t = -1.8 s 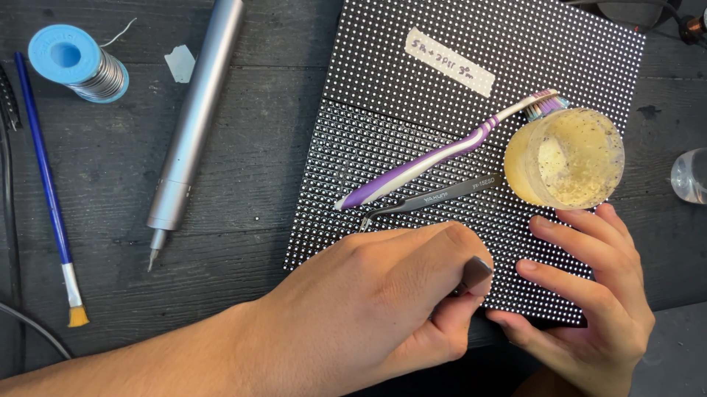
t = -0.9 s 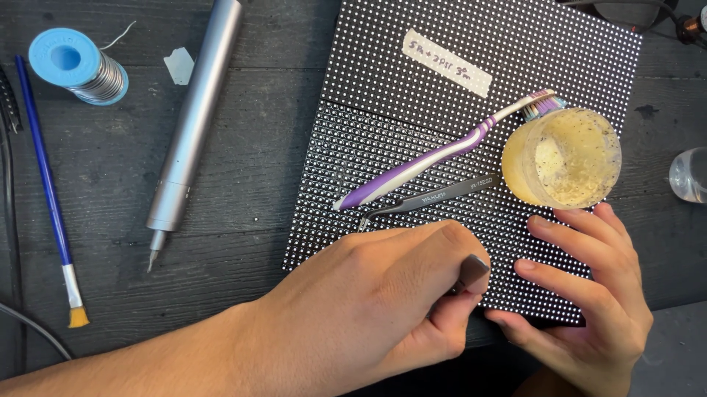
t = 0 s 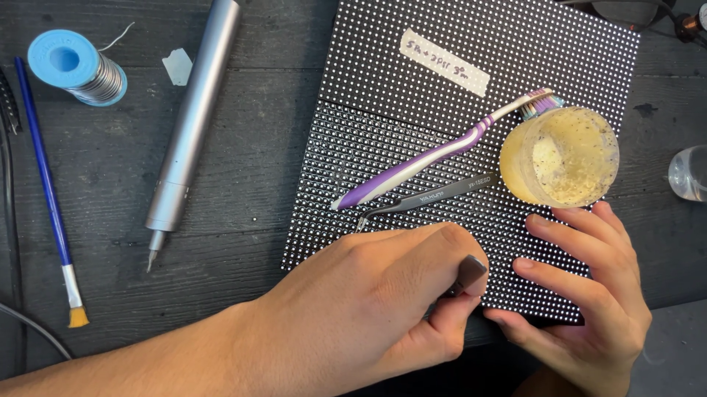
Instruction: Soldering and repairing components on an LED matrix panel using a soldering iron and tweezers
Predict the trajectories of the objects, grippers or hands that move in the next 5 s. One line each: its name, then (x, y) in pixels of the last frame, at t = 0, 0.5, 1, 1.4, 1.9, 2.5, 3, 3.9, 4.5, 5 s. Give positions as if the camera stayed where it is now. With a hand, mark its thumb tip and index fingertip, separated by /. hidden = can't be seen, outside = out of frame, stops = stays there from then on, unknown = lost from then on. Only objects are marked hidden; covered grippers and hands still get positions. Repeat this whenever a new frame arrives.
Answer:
silver perforated tweezers: (461, 281) (460, 281) (459, 280) (500, 333) (558, 359) (579, 320) (671, 356) (547, 346) (558, 335) (562, 332)
round tub of yellow flux: (560, 158) (560, 158) (560, 158) (560, 158) (560, 158) (560, 158) (668, 210) (569, 268) stops
left hand: (460, 294)/(466, 282) (458, 293)/(464, 282) (461, 297)/(469, 284) (521, 357)/(542, 353) (598, 388)/(633, 379) (604, 335)/(621, 327) unknown
right hand: (500, 312)/(525, 267) (496, 314)/(527, 267) (500, 314)/(528, 268) (571, 395)/(580, 320) outside/(594, 386) outside (617, 262)/outside (541, 313)/(616, 260) (555, 312)/(640, 264) (552, 313)/(639, 261)

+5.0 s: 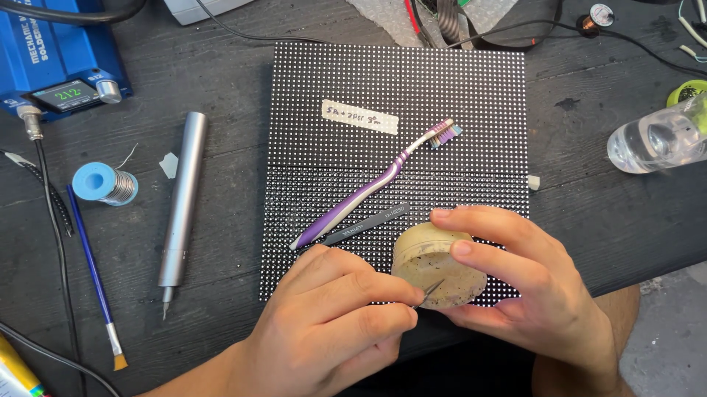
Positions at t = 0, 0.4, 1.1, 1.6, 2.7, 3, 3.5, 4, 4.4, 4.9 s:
silver perforated tweezers: (400, 316) (389, 319) (353, 296) (357, 296) (347, 289) (351, 291) (355, 294) (357, 293) (349, 285) (345, 279)
round tub of yellow flux: (439, 266) (441, 263) (474, 216) stops
left hand: (402, 318)/(407, 319) (395, 318)/(402, 326) (362, 309)/(357, 301) (361, 309)/(354, 307) (346, 300)/(338, 300) (352, 308)/(342, 301) (358, 311)/(350, 305) (357, 308)/(350, 306) (352, 300)/(339, 298) (348, 292)/(336, 292)
right hand: (437, 305)/(464, 253) (437, 304)/(467, 245) (493, 290)/(542, 249) (435, 394)/outside outside outside (441, 391)/outside (416, 392)/outside outside outside

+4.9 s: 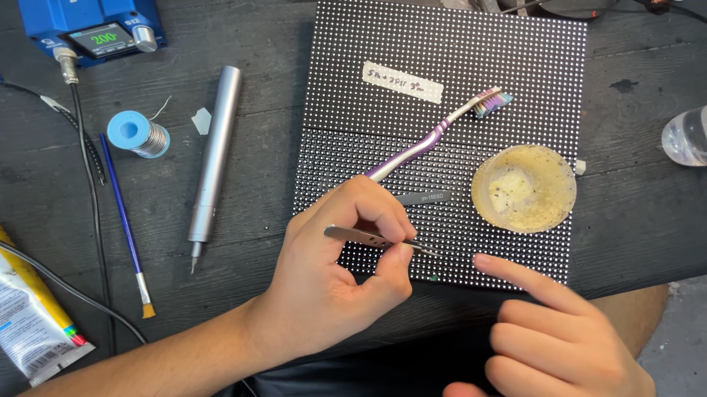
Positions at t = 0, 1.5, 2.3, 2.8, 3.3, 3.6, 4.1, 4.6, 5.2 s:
silver perforated tweezers: (381, 241) (351, 149) stops
blue spool of solder wire: (138, 135) (138, 135) (138, 135) (138, 135) (138, 135) (138, 135) (132, 127) (349, 286) (517, 326)
left hand: (400, 246)/(392, 243) outside unknown
right hand: (452, 379)/(536, 388) (694, 184)/(652, 168) unknown

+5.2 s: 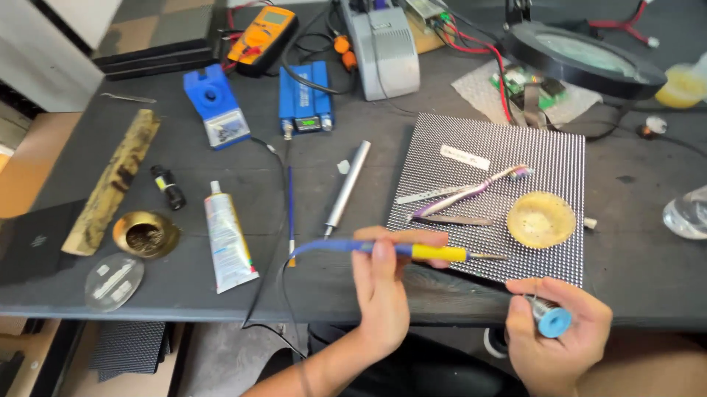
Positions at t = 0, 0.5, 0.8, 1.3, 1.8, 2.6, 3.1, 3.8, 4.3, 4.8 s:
blue and yellow soldering iron: (403, 250) (421, 248) (433, 247) (442, 243) (445, 249) stops
left hand: (380, 246)/(394, 248) (412, 244)/(415, 240) (421, 244)/(427, 241) (427, 242)/(430, 234) (428, 245)/(432, 243) (429, 242)/(437, 240) stops
right hand: (524, 293)/(554, 286) (535, 274)/(543, 278) (533, 282)/(553, 289) stops

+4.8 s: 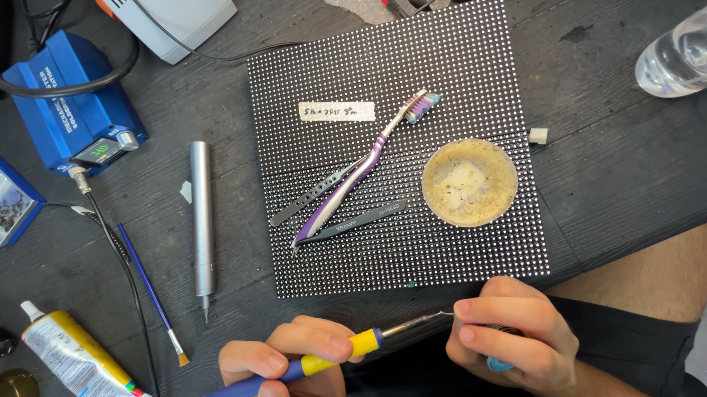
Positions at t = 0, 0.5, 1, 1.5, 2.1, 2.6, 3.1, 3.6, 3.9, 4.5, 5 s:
blue and yellow soldering iron: (302, 367) (302, 368) (301, 367) (299, 368) (343, 376) (338, 353) (343, 352) (353, 360) (339, 341) (338, 329) (340, 329)
blue spool of solder wire: (500, 354) (501, 355) (500, 354) (505, 355) (497, 346) (493, 330) (498, 330) stops
left hand: (262, 388)/(279, 368) (261, 390)/(279, 367) (263, 391)/(277, 369) (258, 393)/(277, 370) (342, 396)/(349, 388) (349, 370)/(350, 359) (349, 368)/(359, 359) (332, 389)/(339, 364) (340, 359)/(349, 348) (343, 339)/(353, 334) (343, 339)/(353, 334)
right hand: (454, 317)/(471, 335) (452, 314)/(470, 333) (452, 318)/(472, 333) (462, 317)/(480, 334) (456, 323)/(475, 348) (447, 309)/(466, 334) (452, 314)/(464, 330) (465, 326)/(465, 324) (470, 331)/(465, 320) stops

